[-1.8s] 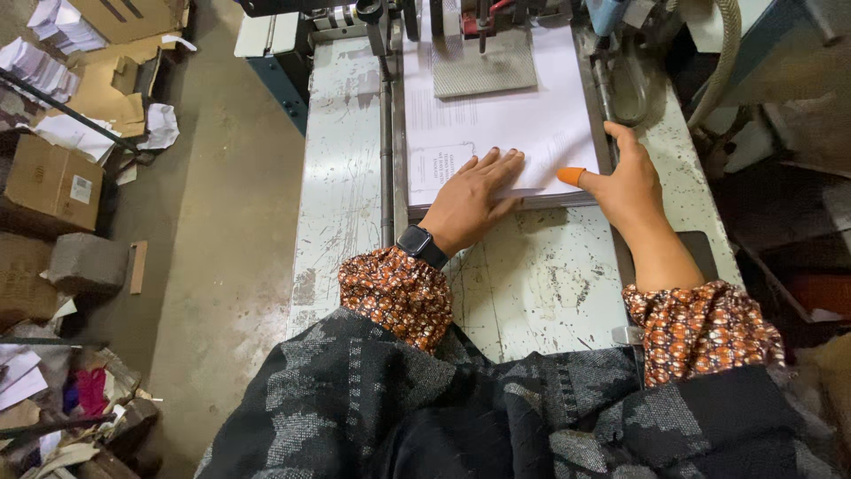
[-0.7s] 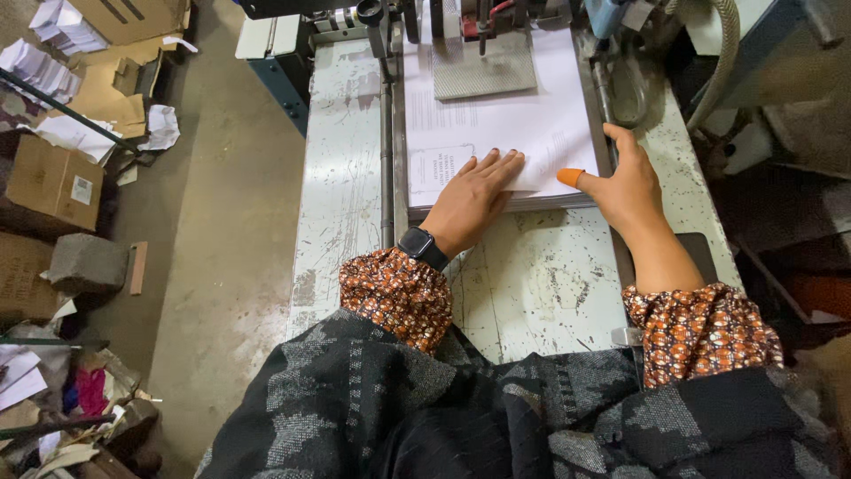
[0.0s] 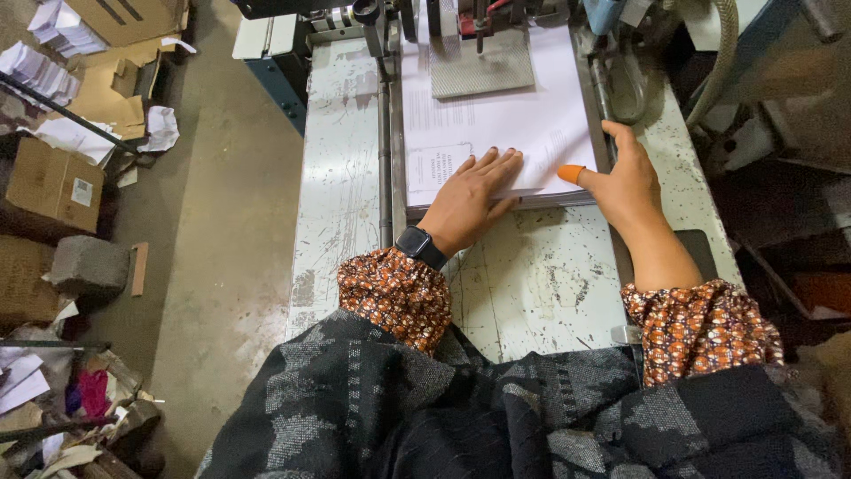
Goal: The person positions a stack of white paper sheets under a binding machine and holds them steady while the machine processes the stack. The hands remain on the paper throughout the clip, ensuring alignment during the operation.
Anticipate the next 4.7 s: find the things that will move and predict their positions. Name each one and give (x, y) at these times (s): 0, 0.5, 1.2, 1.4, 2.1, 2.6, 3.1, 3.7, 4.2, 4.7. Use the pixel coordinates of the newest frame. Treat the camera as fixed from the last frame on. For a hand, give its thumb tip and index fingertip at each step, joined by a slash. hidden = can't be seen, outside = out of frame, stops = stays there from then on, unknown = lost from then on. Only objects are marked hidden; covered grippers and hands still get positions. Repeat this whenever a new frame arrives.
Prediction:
left hand: (514, 197)/(520, 156) (498, 188)/(519, 153) (498, 188)/(517, 153) (499, 189)/(517, 153) (493, 186)/(518, 154) (503, 187)/(518, 154) (506, 192)/(517, 153) (503, 187)/(519, 155) (504, 194)/(519, 154) (495, 184)/(518, 152)

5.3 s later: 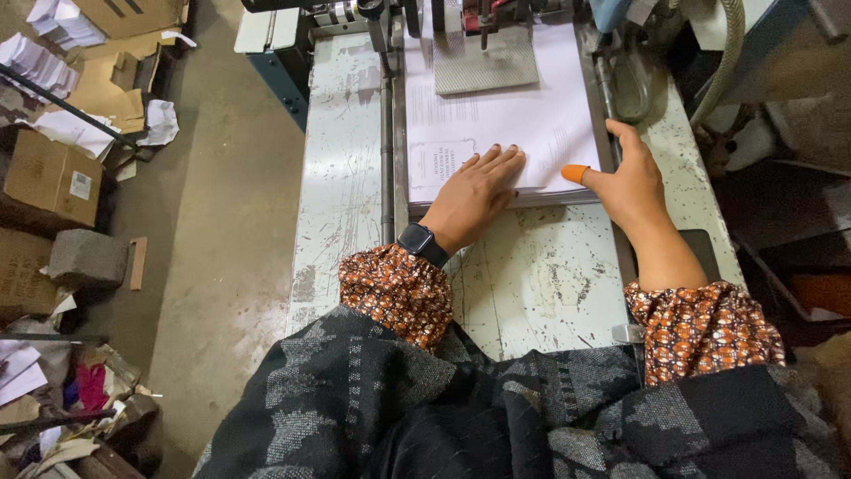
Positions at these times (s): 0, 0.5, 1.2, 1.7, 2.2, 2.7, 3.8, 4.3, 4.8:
left hand: (507, 191)/(524, 155) (489, 186)/(525, 150) (499, 181)/(524, 148) (511, 189)/(526, 154) (493, 183)/(523, 151) (502, 182)/(524, 153) (503, 182)/(525, 159) (514, 186)/(525, 156) (520, 192)/(524, 156)

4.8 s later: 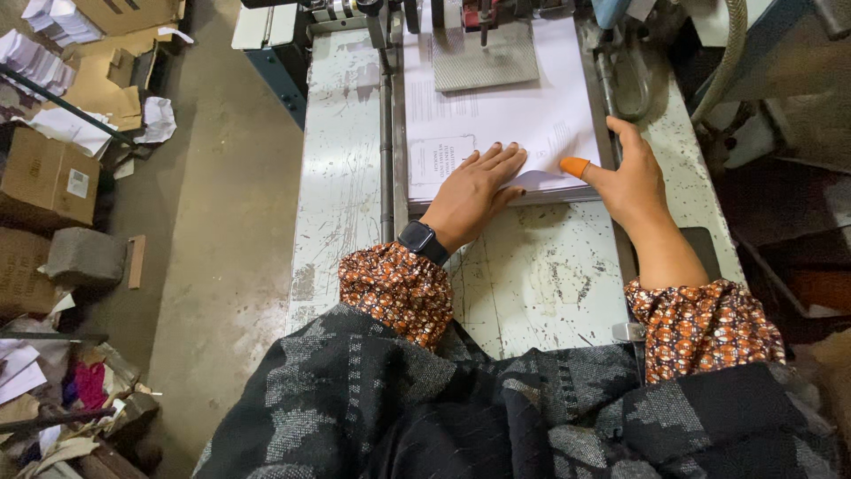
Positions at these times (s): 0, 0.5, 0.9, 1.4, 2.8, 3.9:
left hand: (521, 189)/(525, 153) (498, 177)/(523, 149) (521, 187)/(526, 151) (524, 192)/(526, 150) (520, 186)/(526, 152) (525, 195)/(522, 152)

